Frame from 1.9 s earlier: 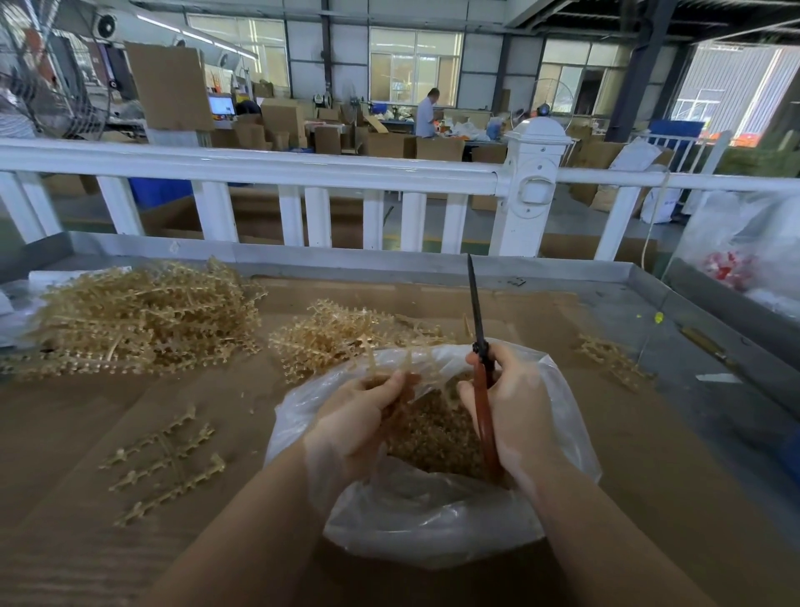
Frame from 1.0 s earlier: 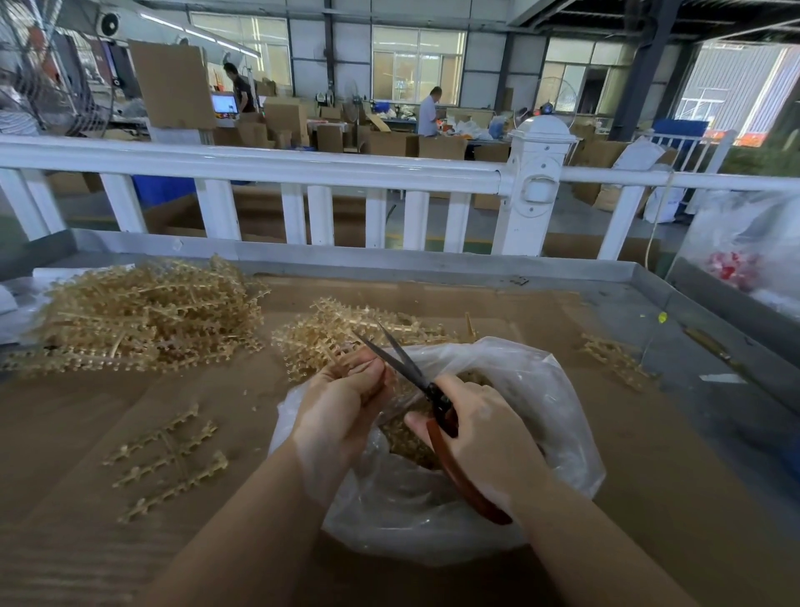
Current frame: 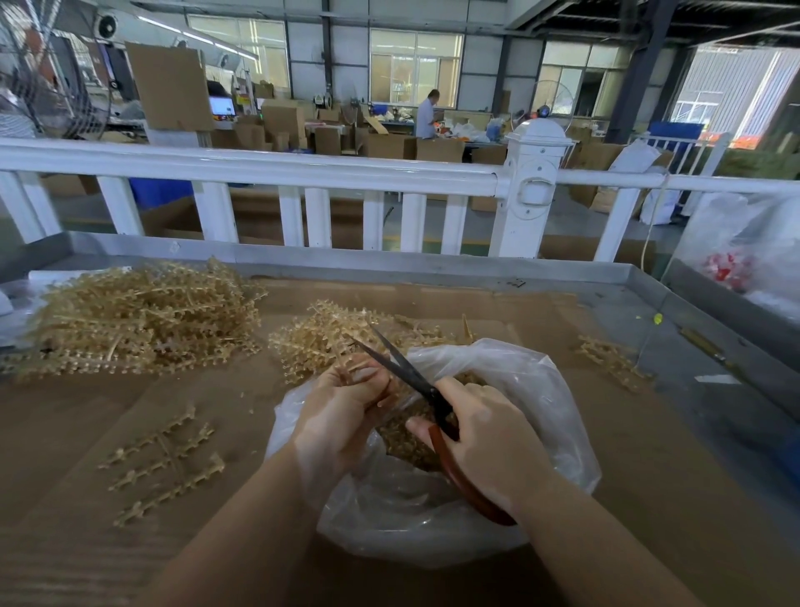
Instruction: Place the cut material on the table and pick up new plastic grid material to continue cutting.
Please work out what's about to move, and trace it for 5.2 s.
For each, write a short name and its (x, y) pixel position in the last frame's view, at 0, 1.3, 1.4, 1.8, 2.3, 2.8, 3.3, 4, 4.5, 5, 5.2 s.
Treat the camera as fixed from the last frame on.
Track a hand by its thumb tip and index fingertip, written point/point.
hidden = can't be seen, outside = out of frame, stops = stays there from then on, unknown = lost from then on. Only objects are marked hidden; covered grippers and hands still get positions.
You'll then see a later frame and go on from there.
gold plastic grid sprig: (376, 373) (374, 375) (374, 376) (370, 373) (376, 373) (384, 380) (407, 384) (397, 374) (393, 368) (391, 369) (399, 378)
left hand: (387, 380)/(386, 363) (396, 383)/(395, 374) (397, 386)/(395, 375) (393, 391)/(399, 381) (397, 394)/(403, 381) (404, 401)/(400, 378) (402, 378)/(404, 379) (390, 366)/(389, 367) (385, 367)/(385, 372) (385, 367)/(389, 366) (395, 374)/(393, 372)
right hand: (408, 413)/(424, 403) (412, 422)/(429, 416) (412, 420)/(431, 416) (409, 424)/(431, 414) (406, 426)/(431, 420) (417, 409)/(429, 399) (425, 404)/(429, 380) (430, 404)/(430, 388) (432, 408)/(427, 386) (431, 406)/(429, 387) (429, 400)/(425, 387)

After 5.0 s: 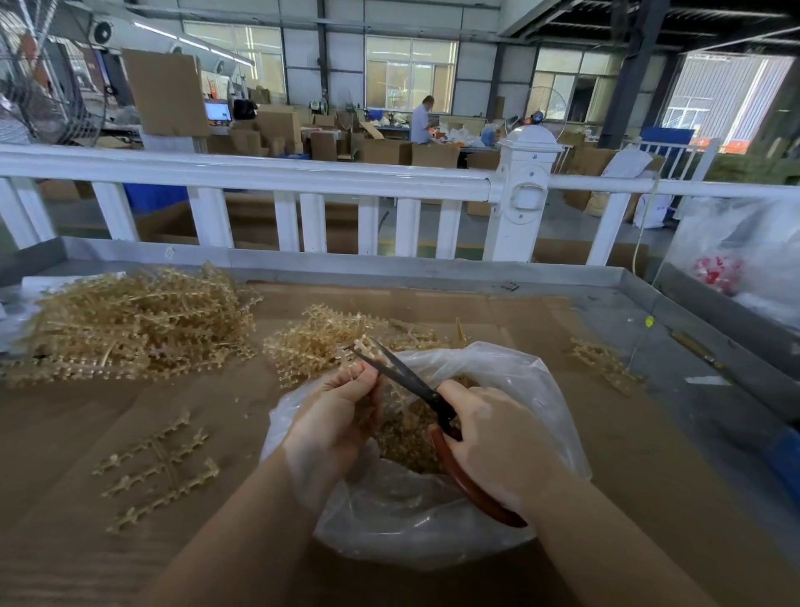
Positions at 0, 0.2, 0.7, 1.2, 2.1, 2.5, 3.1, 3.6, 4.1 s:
gold plastic grid sprig: (385, 373) (393, 382) (403, 386) (407, 393) (395, 395) (393, 393) (403, 393) (403, 366) (385, 351)
left hand: (379, 371)/(383, 370) (388, 377)/(387, 376) (401, 380)/(401, 382) (404, 390)/(405, 389) (385, 407)/(393, 393) (386, 406)/(393, 389) (388, 409)/(397, 395) (396, 396)/(392, 356) (377, 384)/(374, 337)
right hand: (424, 409)/(422, 390) (422, 403)/(418, 391) (422, 399)/(419, 382) (427, 404)/(426, 402) (424, 421)/(439, 415) (425, 425)/(438, 415) (438, 414)/(438, 391) (424, 408)/(422, 391) (412, 420)/(411, 408)

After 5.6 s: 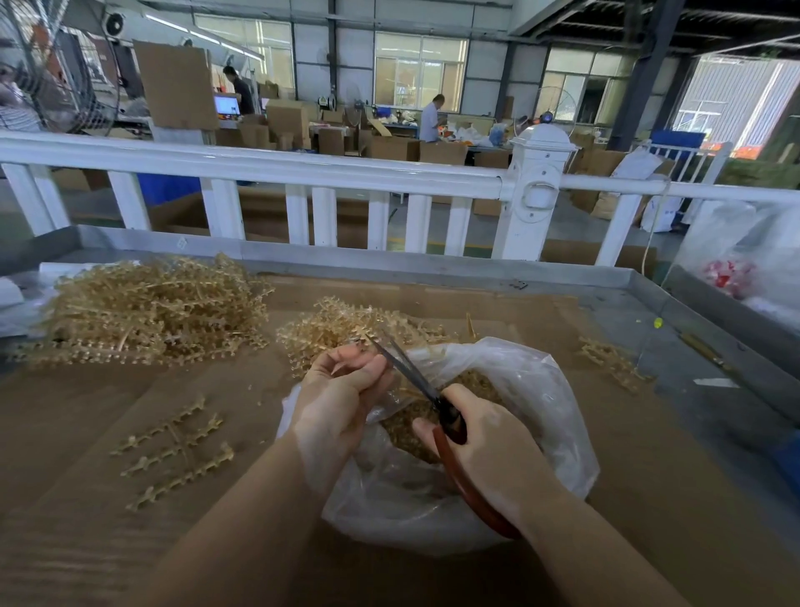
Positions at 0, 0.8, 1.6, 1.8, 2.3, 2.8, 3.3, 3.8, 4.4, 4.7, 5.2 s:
red-handled scissors: (446, 414) (439, 414) (449, 404) (446, 407) (458, 396) (437, 407) (435, 418) (432, 418) (430, 417) (430, 416) (444, 399)
gold plastic grid sprig: (379, 354) (384, 354) (403, 373) (401, 366) (398, 373) (403, 375) (398, 374) (400, 377) stops
left hand: (382, 365)/(363, 352) (391, 369)/(377, 362) (394, 385)/(393, 356) (397, 381)/(399, 350) (383, 385)/(390, 361) (393, 377)/(396, 372) (385, 374)/(390, 365) (388, 385)/(394, 381) (395, 386)/(398, 380) stops
right hand: (413, 416)/(431, 419) (409, 410)/(423, 402) (414, 404)/(434, 412) (415, 402)/(428, 397) (425, 397)/(442, 390) (405, 404)/(421, 395) (405, 421)/(421, 406) (401, 420)/(426, 413) (398, 412)/(424, 412) (399, 409)/(426, 413) (412, 400)/(428, 397)

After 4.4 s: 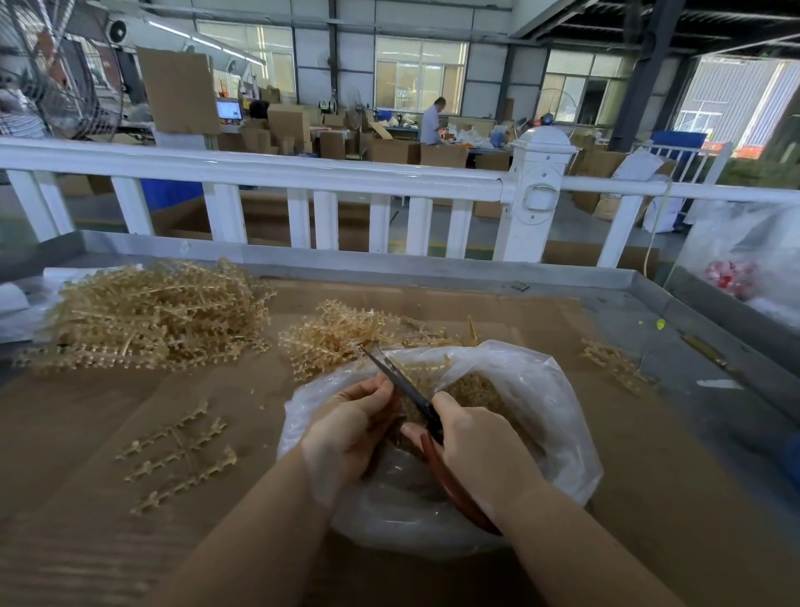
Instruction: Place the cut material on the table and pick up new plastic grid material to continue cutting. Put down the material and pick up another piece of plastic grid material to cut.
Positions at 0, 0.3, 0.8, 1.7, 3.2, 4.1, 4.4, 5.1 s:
red-handled scissors: (432, 421) (432, 419) (446, 403) (454, 409) (462, 400) (456, 387) (460, 387) (461, 392)
gold plastic grid sprig: (402, 380) (405, 381) (408, 379) (390, 300) (410, 330) hidden hidden hidden
left hand: (397, 389)/(400, 383) (399, 391)/(400, 384) (400, 392)/(397, 388) (386, 292)/(385, 287) (408, 330)/(409, 330) (343, 346)/(363, 316) (359, 325)/(351, 307) (351, 330)/(353, 292)
right hand: (400, 416)/(426, 415) (401, 412)/(428, 417) (414, 403)/(430, 400) (441, 403)/(451, 399) (443, 394)/(451, 389) (444, 380)/(444, 369) (446, 384)/(446, 373) (446, 388)/(446, 379)

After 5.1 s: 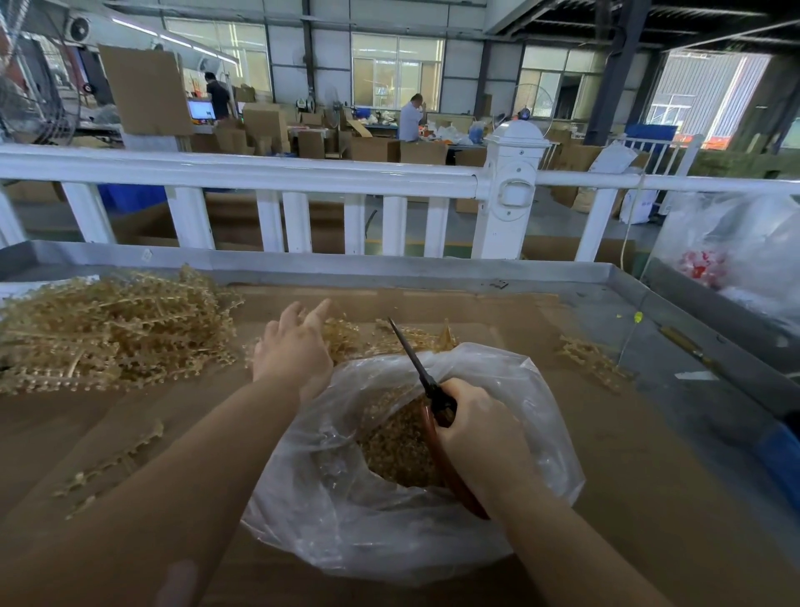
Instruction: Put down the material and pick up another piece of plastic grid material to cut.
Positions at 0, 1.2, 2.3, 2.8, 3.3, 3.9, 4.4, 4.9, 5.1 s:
red-handled scissors: (438, 399) (437, 401) (462, 372) (459, 358) (437, 372) (459, 369) (452, 363) (445, 369) (440, 368)
gold plastic grid sprig: hidden (323, 344) (398, 392) (394, 374) (389, 372) (389, 387) (399, 378) (387, 376) (381, 373)
left hand: (322, 339)/(323, 298) (334, 331)/(317, 292) (368, 390)/(402, 391) (375, 365)/(373, 325) (417, 392)/(413, 389) (395, 405)/(390, 386) (395, 390)/(393, 374) (417, 405)/(412, 398) (409, 399)/(400, 395)
right hand: (421, 396)/(422, 386) (420, 397)/(422, 385) (432, 360)/(435, 373) (416, 381)/(429, 356) (403, 389)/(411, 367) (440, 370)/(439, 358) (420, 390)/(425, 366) (412, 390)/(424, 363) (407, 387)/(418, 361)

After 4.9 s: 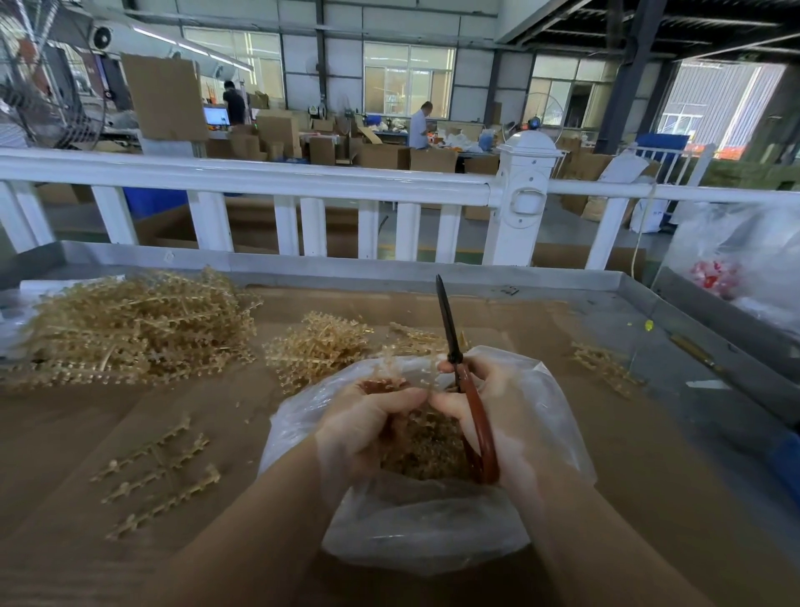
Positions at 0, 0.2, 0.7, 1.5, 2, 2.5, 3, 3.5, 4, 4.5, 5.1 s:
red-handled scissors: (459, 370) (454, 369) (452, 390) (448, 393) (469, 369) (467, 367) (445, 370) (445, 369) (456, 373) (438, 379) (442, 389)
gold plastic grid sprig: (402, 375) (397, 372) (384, 377) (393, 374) (402, 365) (402, 363) (399, 362) (404, 357) (417, 371) (397, 376) (376, 334)
left hand: (432, 403)/(427, 398) (423, 398)/(415, 395) (407, 393)/(395, 394) (399, 384)/(389, 394) (407, 389)/(390, 371) (420, 389)/(399, 364) (410, 376)/(401, 388) (421, 389)/(413, 389) (429, 410)/(420, 399) (414, 391)/(417, 402) (380, 353)/(381, 360)
right hand: (426, 390)/(438, 364) (422, 387)/(432, 362) (428, 393)/(437, 384) (430, 400)/(439, 387) (439, 390)/(445, 375) (434, 398)/(441, 368) (406, 405)/(417, 367) (406, 401)/(420, 370) (420, 407)/(427, 377) (408, 411)/(414, 374) (408, 388)/(422, 382)

